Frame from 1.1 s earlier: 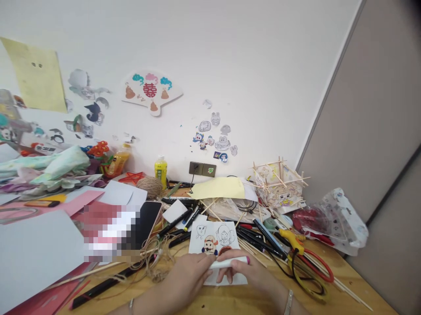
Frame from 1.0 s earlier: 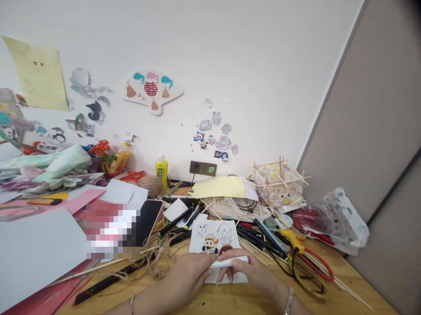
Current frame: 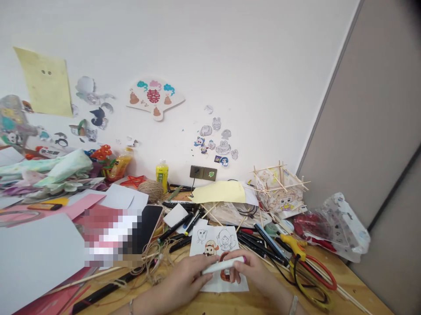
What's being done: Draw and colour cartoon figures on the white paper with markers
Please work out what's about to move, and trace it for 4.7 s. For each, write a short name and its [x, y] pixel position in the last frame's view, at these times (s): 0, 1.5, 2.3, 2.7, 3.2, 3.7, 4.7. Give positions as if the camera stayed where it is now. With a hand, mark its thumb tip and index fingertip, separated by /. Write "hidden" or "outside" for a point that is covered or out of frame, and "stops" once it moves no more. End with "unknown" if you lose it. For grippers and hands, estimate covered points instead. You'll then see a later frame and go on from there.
white marker with pink ends: [222, 265] [223, 261] [222, 264] [222, 265] [220, 259] [221, 260] [222, 256]
left hand: [212, 277]/[223, 263] [208, 265]/[209, 261] [207, 269]/[214, 260] [209, 271]/[214, 258] [206, 265]/[216, 251] [208, 265]/[199, 266] [208, 259]/[210, 254]
right hand: [233, 264]/[224, 262] [230, 263]/[220, 259] [228, 268]/[218, 263] [228, 269]/[219, 266] [236, 252]/[227, 256] [234, 256]/[225, 258] [227, 260]/[226, 242]

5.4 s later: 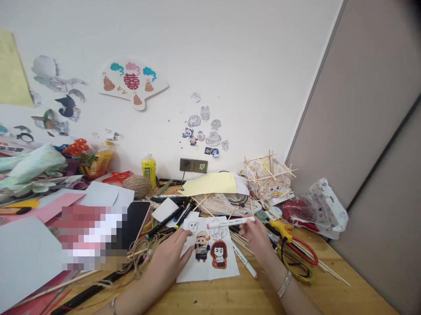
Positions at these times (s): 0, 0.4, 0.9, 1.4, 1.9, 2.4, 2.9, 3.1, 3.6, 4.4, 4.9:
white paper with cartoon drawings: [209, 249] [209, 249] [209, 249] [209, 249] [209, 249] [209, 249] [209, 249] [201, 264] [206, 271] stops
white marker with pink ends: [230, 222] [258, 214] [231, 219] [225, 231] [226, 230] [228, 230] [230, 224] [229, 225] [232, 218] [234, 223] [224, 226]
white marker with orange ends: [245, 261] [245, 261] [245, 261] [245, 261] [245, 261] [235, 241] [236, 232] [234, 234] hidden hidden [228, 234]
black dual-tip marker: hidden hidden hidden hidden hidden hidden [166, 235] [166, 235] [185, 230] [188, 228] [189, 229]
left hand: [189, 244]/[192, 238] [180, 254]/[193, 242] [179, 256]/[194, 246] [176, 260]/[192, 250] [182, 254]/[188, 254] [183, 254]/[186, 258] [183, 252]/[184, 258] [183, 250]/[184, 258] [186, 252]/[186, 262] [178, 239]/[180, 244] [179, 245]/[183, 246]
right hand: [247, 218]/[245, 220] [260, 212]/[259, 208] [244, 228]/[236, 230] [236, 236]/[232, 238] [233, 245]/[233, 241] [237, 240]/[237, 243] [240, 235]/[241, 240] [238, 235]/[239, 240] [246, 232]/[238, 228] [247, 231]/[244, 235] [237, 236]/[234, 240]

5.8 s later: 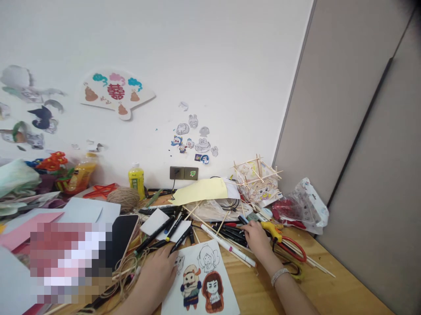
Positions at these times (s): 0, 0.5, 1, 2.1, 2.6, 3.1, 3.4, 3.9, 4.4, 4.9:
white paper with cartoon drawings: [201, 279] [201, 279] [201, 279] [201, 279] [200, 283] [202, 287] stops
black dual-tip marker: [182, 239] [189, 244] [180, 240] [179, 239] [179, 239] [179, 239] [179, 239] [179, 239] [180, 239] [183, 242]
left hand: [170, 264]/[178, 254] [179, 269]/[187, 265] [163, 264]/[174, 256] [170, 264]/[176, 256] [181, 262]/[183, 264] [184, 262]/[181, 275] [182, 264]/[180, 274] [179, 270]/[182, 271] [173, 261]/[174, 250] [173, 265]/[182, 260]
right hand: [248, 230]/[240, 228] [246, 232]/[239, 231] [246, 231]/[239, 231] [274, 222]/[267, 222] [264, 224]/[258, 223] [257, 229]/[251, 229] [256, 229]/[250, 230] stops

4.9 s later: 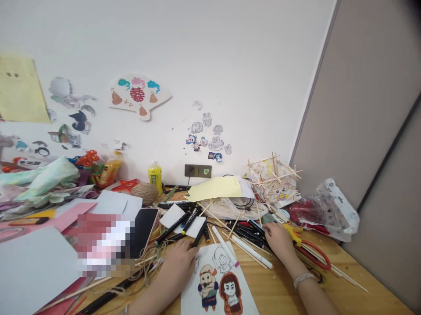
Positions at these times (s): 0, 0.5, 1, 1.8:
black dual-tip marker: [199, 236] [201, 228] [218, 246] [218, 247]
left hand: [190, 257]/[198, 254] [186, 246]/[196, 240] [201, 256]/[207, 250] [199, 252]/[204, 245]
right hand: [269, 229]/[262, 229] [262, 224]/[257, 223] [233, 244]/[231, 243] [233, 245]/[232, 246]

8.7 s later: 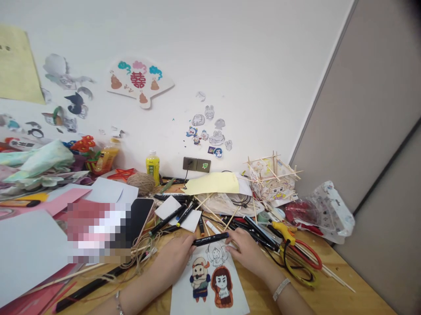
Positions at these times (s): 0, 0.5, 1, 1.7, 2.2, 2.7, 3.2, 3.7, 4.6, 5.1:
white paper with cartoon drawings: [209, 276] [209, 276] [209, 276] [209, 276] [209, 276] [209, 276] [202, 281] [202, 279] [202, 285] [202, 285]
black dual-tip marker: [211, 239] [213, 242] [213, 246] [217, 239] [211, 246] [194, 221] [197, 222] [197, 225] [203, 238] [212, 241]
left hand: [191, 246]/[194, 247] [193, 252]/[199, 246] [199, 255]/[200, 253] [196, 253]/[197, 234] [196, 253]/[200, 237] [193, 232]/[193, 229] [196, 232]/[193, 236] [197, 234]/[192, 241] [198, 245]/[204, 240] [198, 245]/[199, 241]
right hand: [229, 247]/[224, 242] [223, 246]/[219, 237] [226, 240]/[222, 243] [236, 228]/[231, 237] [226, 235]/[222, 246] [229, 235]/[225, 233] [222, 253]/[213, 252] [226, 250]/[216, 243] [222, 250]/[219, 230] [228, 238]/[227, 239]

